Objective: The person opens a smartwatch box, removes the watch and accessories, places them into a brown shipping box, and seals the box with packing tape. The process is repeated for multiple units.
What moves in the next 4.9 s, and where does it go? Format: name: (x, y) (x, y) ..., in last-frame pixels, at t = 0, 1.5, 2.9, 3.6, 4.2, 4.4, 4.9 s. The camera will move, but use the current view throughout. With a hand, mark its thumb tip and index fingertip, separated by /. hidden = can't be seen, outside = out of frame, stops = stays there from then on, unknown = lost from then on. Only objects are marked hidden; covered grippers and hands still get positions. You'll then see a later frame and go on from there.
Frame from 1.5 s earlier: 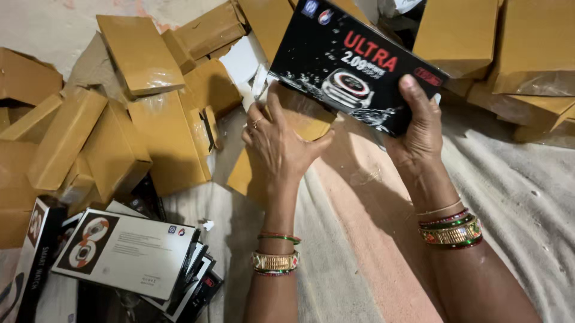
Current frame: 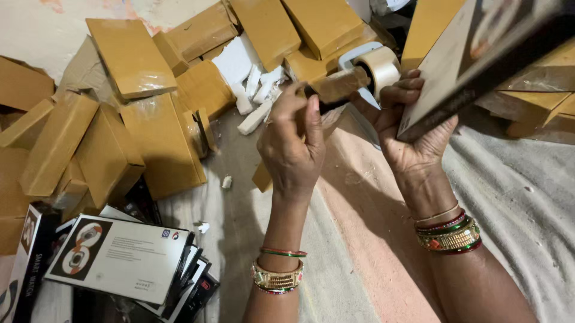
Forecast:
black smartwatch box: (481, 58) (419, 75) (391, 65) (341, 75) (250, 125) (256, 121) (307, 110)
brown cardboard shipping box: (319, 112) (299, 134) (309, 142) (278, 148) (255, 143) (257, 141) (311, 153)
left hand: (316, 100)/(301, 92) (263, 117)/(273, 88) (275, 107)/(289, 89) (231, 120)/(246, 104) (211, 122)/(223, 110) (210, 128)/(213, 102) (266, 118)/(246, 70)
right hand: (459, 81)/(420, 78) (470, 79)/(490, 69) (426, 58)/(507, 3) (367, 88)/(421, 26) (293, 128)/(299, 91) (301, 123)/(317, 83) (338, 109)/(342, 63)

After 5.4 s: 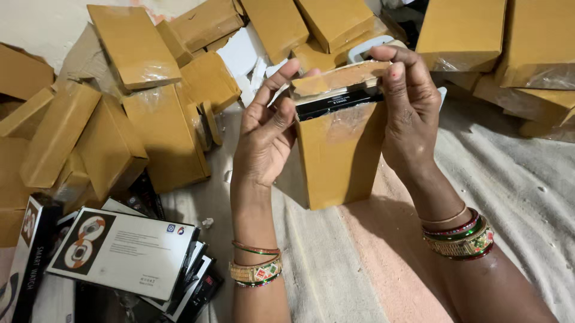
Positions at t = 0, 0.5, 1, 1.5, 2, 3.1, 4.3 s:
brown cardboard shipping box: (340, 145) (340, 147) (337, 148) (334, 149) (331, 151) (267, 131) (274, 127)
left hand: (292, 105)/(293, 66) (296, 107)/(301, 71) (294, 116)/(300, 81) (299, 108)/(302, 83) (299, 112)/(303, 96) (259, 119)/(249, 93) (266, 113)/(256, 88)
right hand: (393, 66)/(376, 56) (388, 63)/(377, 59) (360, 86)/(365, 66) (356, 88)/(359, 71) (349, 114)/(357, 88) (395, 91)/(437, 67) (431, 109)/(436, 111)

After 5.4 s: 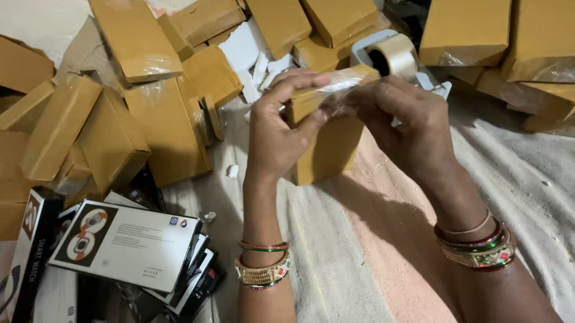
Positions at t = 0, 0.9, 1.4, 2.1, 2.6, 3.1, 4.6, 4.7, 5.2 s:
brown cardboard shipping box: (328, 130) (327, 142) (331, 135) (327, 113) (283, 152) (295, 147) (292, 155) (298, 152) (308, 108)
strip of clear tape: (338, 97) (333, 98) (330, 98) (347, 75) hidden hidden hidden hidden hidden
left hand: (329, 113)/(327, 81) (314, 83)/(313, 75) (334, 107)/(324, 84) (325, 152)/(314, 103) (251, 127)/(247, 137) (242, 120)/(240, 129) (239, 112)/(252, 117) (237, 112)/(248, 117) (205, 110)/(219, 112)
right hand: (354, 104)/(353, 98) (335, 119)/(331, 93) (341, 107)/(343, 81) (360, 84)/(365, 72) (311, 150)/(330, 113) (261, 183)/(267, 141) (303, 139)/(323, 109) (321, 126)/(344, 103) (356, 90)/(376, 54)

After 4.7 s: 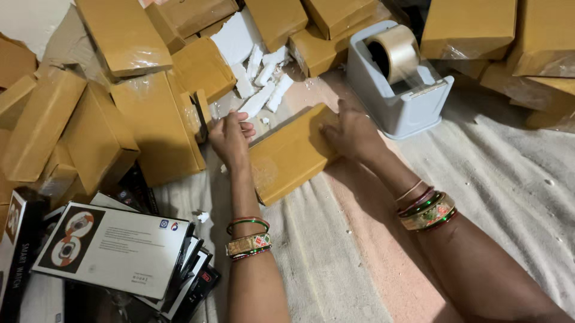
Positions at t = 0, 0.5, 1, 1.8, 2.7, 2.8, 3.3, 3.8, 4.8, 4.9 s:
brown cardboard shipping box: (295, 153) (306, 107) hidden hidden hidden hidden hidden hidden hidden hidden
brown cardboard shipping box: (325, 48) (325, 48) (325, 48) (325, 48) (275, 135) (269, 139) (271, 108) (262, 118) stops
black smartwatch box with lift-off lid: (111, 250) (111, 250) (111, 250) (111, 250) (111, 250) (111, 250) (111, 250) (111, 250) (278, 141) (279, 142)
left hand: (232, 112)/(244, 117) (199, 109)/(213, 112) (224, 109)/(231, 112) (251, 150)/(261, 151) (260, 142)/(272, 134) (269, 143)/(274, 137) (287, 146)/(282, 138) (292, 148)/(292, 141) (263, 142)/(255, 131) (269, 142)/(258, 129)
right hand: (319, 126)/(342, 102) (354, 88)/(376, 51) (512, 54)/(534, 33) (311, 82)/(319, 67) (289, 198)/(284, 134) (288, 178)/(290, 136) (318, 137)/(335, 99) outside/(135, 244) (310, 130)/(313, 122) (291, 165)/(301, 124)

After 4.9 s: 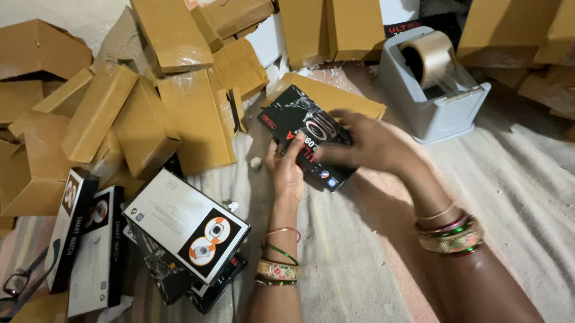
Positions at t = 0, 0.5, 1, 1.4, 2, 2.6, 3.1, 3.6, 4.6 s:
black smartwatch box with lift-off lid: (308, 136) (301, 125) (298, 126) (299, 125) (298, 126) (295, 131) (307, 147) (311, 130) (314, 143)
white smartwatch box tray: hidden hidden hidden hidden hidden hidden hidden (288, 142) (301, 150)
left hand: (298, 136)/(288, 124) (286, 132)/(289, 120) (292, 138)/(291, 116) (292, 136)/(293, 116) (289, 134)/(290, 117) (285, 141)/(289, 122) (284, 147)/(277, 116) (290, 148)/(295, 122) (288, 136)/(303, 130)
right hand: (321, 158)/(331, 120) (315, 153)/(312, 119) (309, 151)/(304, 118) (312, 147)/(305, 118) (311, 150)/(304, 118) (307, 154)/(300, 124) (304, 168)/(309, 120) (312, 167)/(312, 96) (304, 142)/(318, 121)

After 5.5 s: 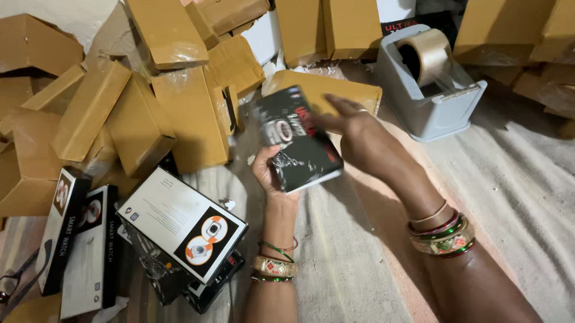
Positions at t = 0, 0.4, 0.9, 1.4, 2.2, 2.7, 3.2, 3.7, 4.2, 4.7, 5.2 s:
black smartwatch box with lift-off lid: (296, 139) (288, 129) (300, 136) (300, 138) (297, 138) (294, 122) (246, 107) (263, 108) stops
white smartwatch box tray: hidden hidden hidden (330, 138) (327, 138) (318, 142) (308, 143) (314, 147) (319, 151) stops
white paper leaflet: hidden hidden hidden hidden hidden hidden (296, 150) (296, 150) (301, 157) (334, 103) (376, 103)
left hand: (273, 149)/(282, 130) (261, 137)/(278, 119) (304, 136)/(248, 122) (319, 168)/(294, 99) (332, 183)/(288, 102) (310, 145)/(276, 101) (250, 133)/(246, 129) (266, 134)/(254, 122) (272, 135)/(256, 120) (268, 136)/(263, 145) (269, 134)/(261, 141)
right hand: (338, 139)/(308, 114) (310, 183)/(318, 116) (337, 172)/(328, 98) (333, 174)/(318, 96) (333, 132)/(327, 108) (339, 144)/(335, 117) (346, 146)/(343, 120) (326, 146)/(332, 123) (312, 164)/(320, 135) (355, 107)/(360, 97) (319, 181)/(330, 166)

